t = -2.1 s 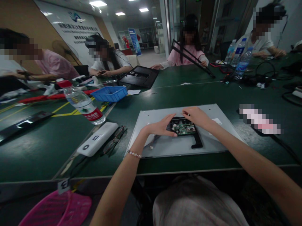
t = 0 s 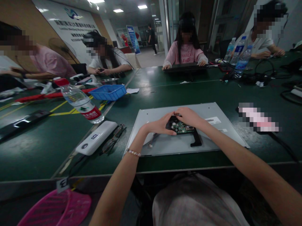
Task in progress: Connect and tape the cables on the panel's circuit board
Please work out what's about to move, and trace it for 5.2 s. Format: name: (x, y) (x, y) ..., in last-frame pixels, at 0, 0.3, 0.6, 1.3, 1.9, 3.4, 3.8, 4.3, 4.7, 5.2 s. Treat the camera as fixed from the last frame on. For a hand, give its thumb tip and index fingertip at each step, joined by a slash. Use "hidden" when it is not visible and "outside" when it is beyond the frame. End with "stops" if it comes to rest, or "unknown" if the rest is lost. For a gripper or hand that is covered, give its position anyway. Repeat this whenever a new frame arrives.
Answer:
long white tape strip: hidden hidden hidden hidden (151, 128) (152, 129) (155, 125) (161, 135) stops
short white tape strip: (204, 123) (204, 123) (204, 123) (203, 123) (197, 126) stops
left hand: (175, 135)/(176, 112) (175, 135)/(175, 111) (175, 135)/(174, 111) (175, 135)/(175, 110) (190, 132)/(196, 123) (151, 122)/(150, 116) (147, 120)/(149, 120) (152, 127)/(154, 122) (164, 137)/(163, 135) (167, 140)/(160, 132)
right hand: (178, 116)/(175, 117) (187, 113)/(183, 113) (205, 117)/(202, 115) (205, 122)/(204, 123) (199, 126)/(197, 127) (197, 122)/(194, 124) (198, 120)/(195, 122) (198, 120)/(194, 122) (199, 120)/(195, 122) (199, 121)/(196, 123)

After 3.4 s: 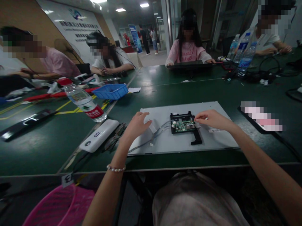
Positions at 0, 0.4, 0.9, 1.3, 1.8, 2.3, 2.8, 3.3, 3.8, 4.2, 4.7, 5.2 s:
long white tape strip: (153, 128) (156, 124) (161, 134) (162, 134) (163, 134) (162, 132) (155, 129) (149, 125) stops
short white tape strip: (197, 125) (197, 125) (197, 125) (198, 125) (198, 125) (197, 125) (205, 118) (206, 121) stops
left hand: (151, 121)/(151, 115) (147, 119)/(150, 118) (153, 126)/(154, 121) (164, 136)/(163, 133) (167, 138)/(160, 130) (166, 138)/(166, 131) (151, 130)/(155, 130) (155, 132)/(157, 130) (158, 136)/(162, 133) (158, 136)/(162, 131) (176, 115)/(177, 103) (175, 133)/(175, 110)
right hand: (197, 121)/(195, 123) (198, 119)/(195, 121) (198, 119)/(194, 121) (199, 119)/(196, 121) (199, 120)/(196, 122) (201, 125)/(197, 124) (208, 116)/(207, 118) (191, 113)/(188, 111) (177, 112)/(176, 113) (198, 110)/(195, 111) (196, 112)/(195, 111) (196, 109)/(195, 110)

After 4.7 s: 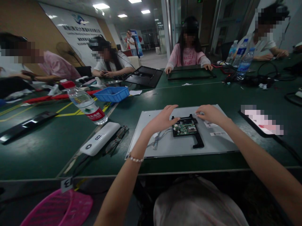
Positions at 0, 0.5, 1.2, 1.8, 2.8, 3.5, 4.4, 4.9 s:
left hand: (178, 118)/(179, 107) (177, 136)/(177, 113) (176, 137)/(176, 112) (176, 136)/(176, 113) (176, 136)/(177, 113) (176, 136)/(176, 113) (177, 118)/(181, 118) (173, 114)/(179, 113)
right hand: (198, 115)/(196, 115) (198, 112)/(196, 113) (180, 116)/(179, 117) (180, 119)/(177, 119) (180, 117)/(176, 117) (210, 121)/(206, 118) (207, 120)/(206, 121) (207, 118)/(205, 119)

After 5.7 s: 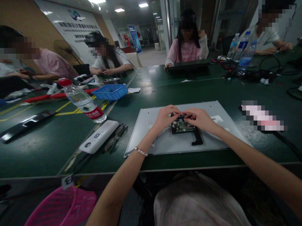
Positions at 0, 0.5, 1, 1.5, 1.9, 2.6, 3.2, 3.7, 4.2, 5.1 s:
short white tape strip: hidden hidden hidden hidden hidden (207, 120) (207, 119) (203, 122) (201, 124) (199, 127)
left hand: (179, 114)/(182, 115) (180, 117)/(182, 116) (182, 119)/(182, 109) (183, 126)/(181, 113) (183, 126)/(181, 112) (183, 125)/(180, 109) (183, 125)/(181, 110) (186, 126)/(189, 115) (188, 131)/(192, 118) (188, 134)/(199, 128)
right hand: (187, 120)/(181, 115) (186, 116)/(184, 117) (191, 110)/(188, 111) (187, 115)/(185, 117) (188, 114)/(186, 116) (202, 113)/(198, 111) (209, 117)/(209, 116) (201, 120)/(201, 120) (201, 122)/(201, 121) (198, 128)/(198, 126)

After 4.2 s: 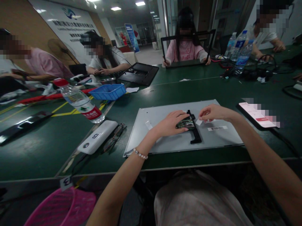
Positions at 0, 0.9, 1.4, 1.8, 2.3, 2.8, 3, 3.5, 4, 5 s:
long white tape strip: (149, 126) (149, 126) (149, 126) (149, 126) (149, 126) (149, 126) (149, 126) (149, 126) (149, 126) (159, 124)
left hand: (187, 130)/(191, 117) (187, 133)/(197, 127) (187, 133)/(197, 127) (187, 133)/(197, 127) (187, 133)/(197, 127) (187, 133)/(197, 127) (187, 133)/(197, 127) (188, 133)/(196, 124) (161, 115)/(162, 112) (152, 117)/(152, 120)
right hand: (200, 120)/(200, 120) (196, 127)/(197, 125) (199, 125)/(197, 125) (199, 128)/(196, 127) (199, 128)/(197, 126) (198, 125)/(196, 125) (198, 125)/(196, 125) (195, 118)/(193, 119) (194, 115)/(188, 114) (190, 114)/(183, 108)

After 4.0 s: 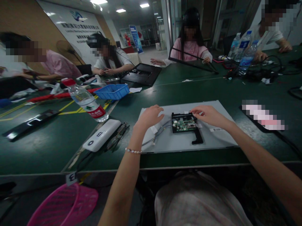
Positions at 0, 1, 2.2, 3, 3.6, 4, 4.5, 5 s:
long white tape strip: (154, 129) (161, 123) (162, 132) (159, 129) stops
left hand: (163, 115)/(164, 112) (155, 117)/(154, 120) (162, 134)/(161, 128) (164, 135)/(160, 128) (164, 135)/(161, 128) (164, 135)/(162, 127) (165, 135)/(161, 126) (165, 132)/(160, 124)
right hand: (195, 116)/(190, 114) (192, 114)/(185, 109) (192, 115)/(185, 111) (196, 112)/(190, 110) (197, 113)/(191, 112) (196, 113)/(191, 112) (201, 120)/(198, 121) (200, 126)/(198, 125)

